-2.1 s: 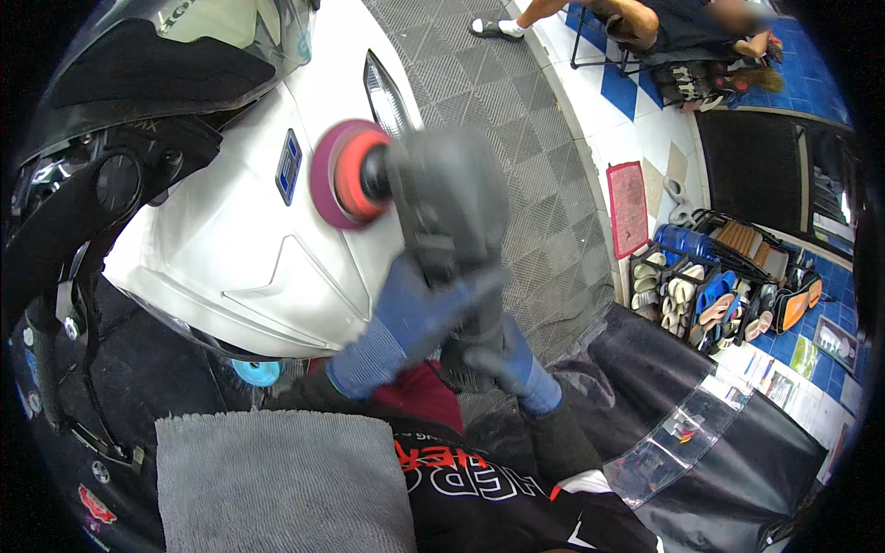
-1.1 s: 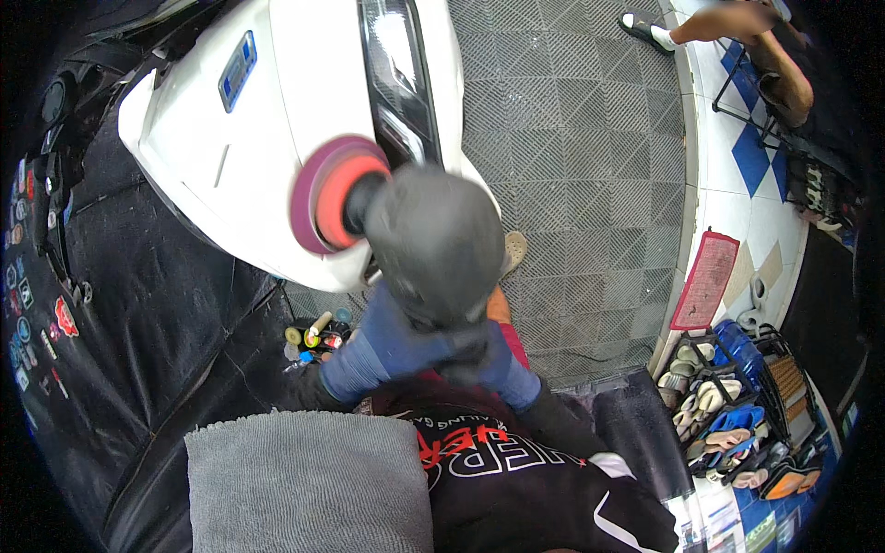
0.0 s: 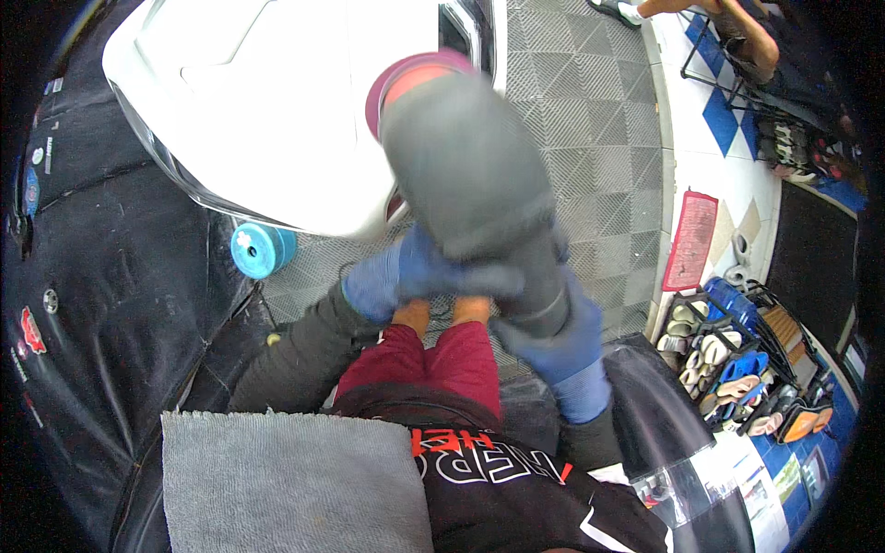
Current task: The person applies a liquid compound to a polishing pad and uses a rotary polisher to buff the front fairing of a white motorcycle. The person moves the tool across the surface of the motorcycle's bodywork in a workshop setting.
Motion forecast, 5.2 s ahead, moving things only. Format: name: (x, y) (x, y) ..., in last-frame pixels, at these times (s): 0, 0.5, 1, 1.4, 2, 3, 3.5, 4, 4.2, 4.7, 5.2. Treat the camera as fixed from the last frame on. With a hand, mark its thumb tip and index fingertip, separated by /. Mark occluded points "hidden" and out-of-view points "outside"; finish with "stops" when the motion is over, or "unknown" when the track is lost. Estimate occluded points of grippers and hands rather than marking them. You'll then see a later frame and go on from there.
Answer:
gray rotary polisher with purple pad: (473, 187) (443, 243) (452, 227) (422, 236) (405, 208) (378, 236) (377, 238) (375, 214) (375, 213) (434, 192) (381, 152)
left hand: (520, 293)/(549, 212) (469, 345)/(494, 279) (481, 338)/(506, 273) (459, 351)/(509, 233) (445, 347)/(495, 187) (415, 375)/(485, 258) (429, 351)/(474, 238) (438, 333)/(492, 229) (444, 327)/(501, 226) (448, 311)/(512, 220) (443, 301)/(514, 219)
right hand: (500, 323)/(533, 265) (457, 347)/(489, 291) (462, 350)/(501, 283) (446, 360)/(478, 287) (436, 367)/(491, 279) (437, 385)/(462, 286) (429, 384)/(464, 293) (434, 375)/(475, 285) (437, 374)/(477, 284) unknown

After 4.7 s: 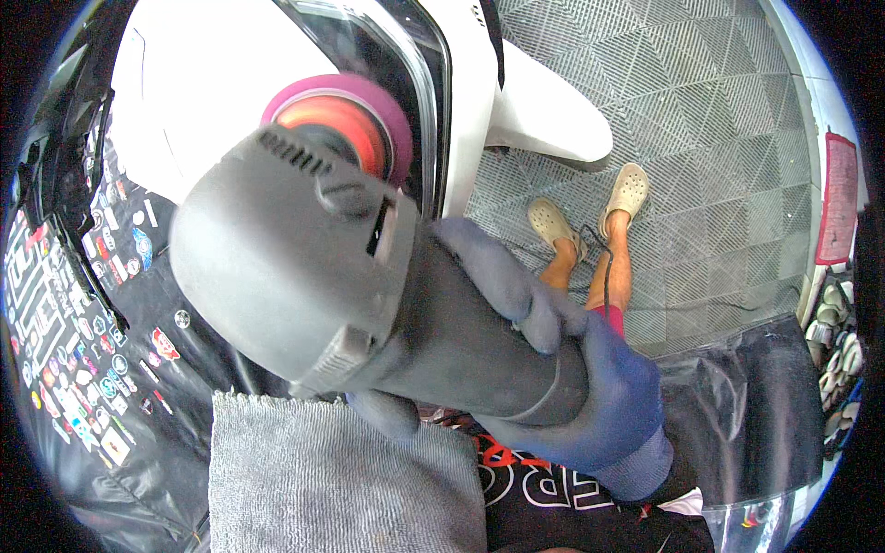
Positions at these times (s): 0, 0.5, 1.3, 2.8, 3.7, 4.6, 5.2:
gray rotary polisher with purple pad: (359, 270) (322, 215) (308, 57) (186, 166) (324, 259) (404, 292) (421, 320)
left hand: (394, 411)/(510, 273) (390, 399)/(514, 271) (188, 206)/outside (122, 297)/(190, 90) (385, 366)/(387, 310) (415, 395)/(432, 330) (434, 404)/(459, 339)

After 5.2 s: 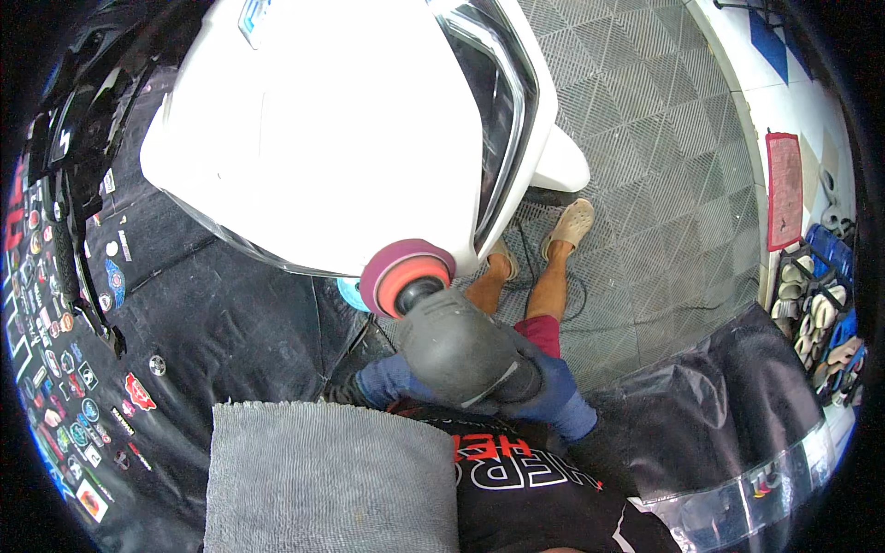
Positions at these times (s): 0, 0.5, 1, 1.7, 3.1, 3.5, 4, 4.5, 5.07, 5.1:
gray rotary polisher with purple pad: (449, 339) (423, 270) (369, 233) (350, 172) (435, 114) (504, 269) (478, 112) (458, 67) (551, 243) (557, 222)
left hand: (480, 413)/(504, 342) (482, 395)/(512, 304) (465, 375)/(487, 227) (500, 267)/(457, 150) (410, 246)/(533, 122) (534, 364)/(587, 274) (541, 288)/(580, 173) (547, 151)/(538, 124) (585, 340)/(589, 264) (595, 327)/(600, 242)
right hand: (497, 412)/(505, 335) (483, 399)/(506, 307) (444, 389)/(462, 287) (459, 357)/(459, 249) (481, 309)/(542, 214) (521, 387)/(576, 303) (504, 345)/(533, 265) (523, 310)/(484, 237) (531, 365)/(545, 325) (536, 354)/(553, 309)

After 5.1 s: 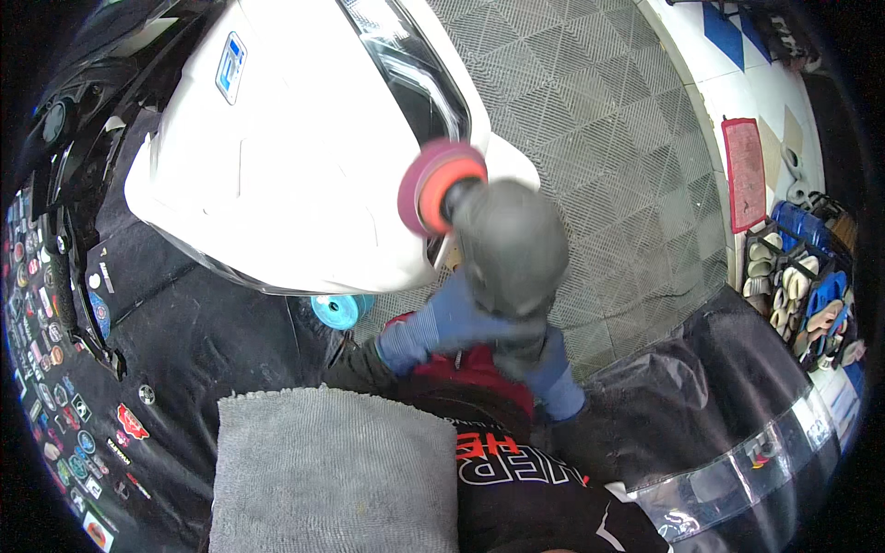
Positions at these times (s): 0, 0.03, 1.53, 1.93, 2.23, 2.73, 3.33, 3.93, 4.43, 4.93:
gray rotary polisher with purple pad: (501, 249) (503, 230) (540, 181) (471, 290) (483, 292) (568, 79) (487, 296) (526, 247) (370, 333) (477, 300)
left hand: (536, 333)/(536, 265) (542, 320)/(543, 244) (617, 238)/(589, 185) (498, 356)/(497, 297) (510, 355)/(513, 296) (624, 222)/(614, 88) (495, 372)/(502, 311) (536, 337)/(543, 281) (379, 370)/(388, 334) (466, 358)/(481, 307)
right hand: (494, 361)/(505, 324) (496, 351)/(510, 308) (592, 278)/(575, 241) (473, 361)/(478, 310) (489, 357)/(493, 321) (623, 219)/(621, 142) (473, 361)/(476, 318) (532, 328)/(535, 281) (424, 388)/(442, 338) (469, 374)/(489, 337)

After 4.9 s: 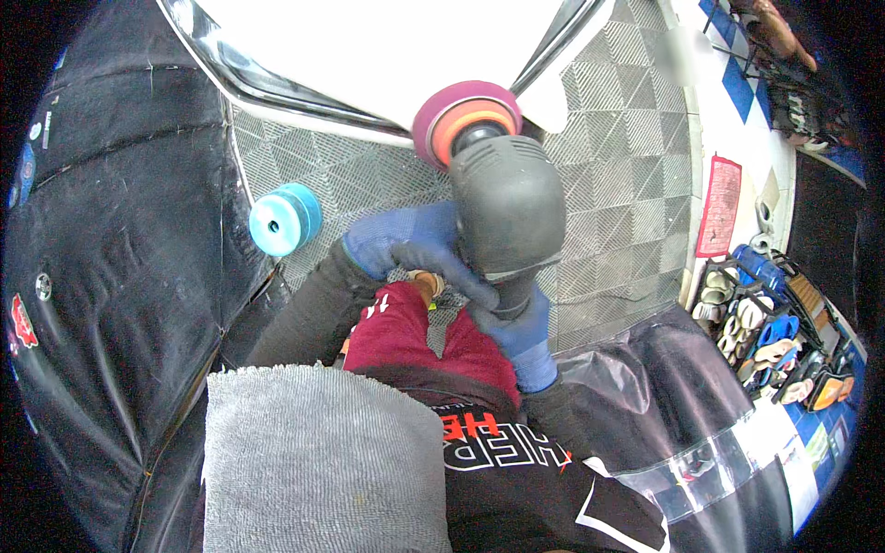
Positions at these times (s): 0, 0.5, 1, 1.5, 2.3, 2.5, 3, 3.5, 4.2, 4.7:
gray rotary polisher with purple pad: (501, 205) (459, 67) (699, 157) (733, 254) (658, 260) (640, 242) (639, 258) (711, 300) (539, 316) (485, 362)
gray microfiber towel: (325, 463) (325, 463) (325, 463) (295, 365) (188, 321) (177, 315) hidden outside outside outside
left hand: (487, 268)/(509, 210) (496, 169)/(512, 105) (727, 520)/(805, 296) (308, 473)/(306, 416) (277, 336)/(280, 332) (123, 338)/(134, 316) unknown
right hand: (462, 305)/(490, 264) (442, 238)/(449, 195) (648, 252)/(665, 166) (689, 261)/(692, 239) (644, 261)/(615, 250) (641, 235)/(603, 230) (649, 256)/(614, 236) (699, 300)/(699, 293) (500, 352)/(549, 348) (438, 396)/(489, 392)

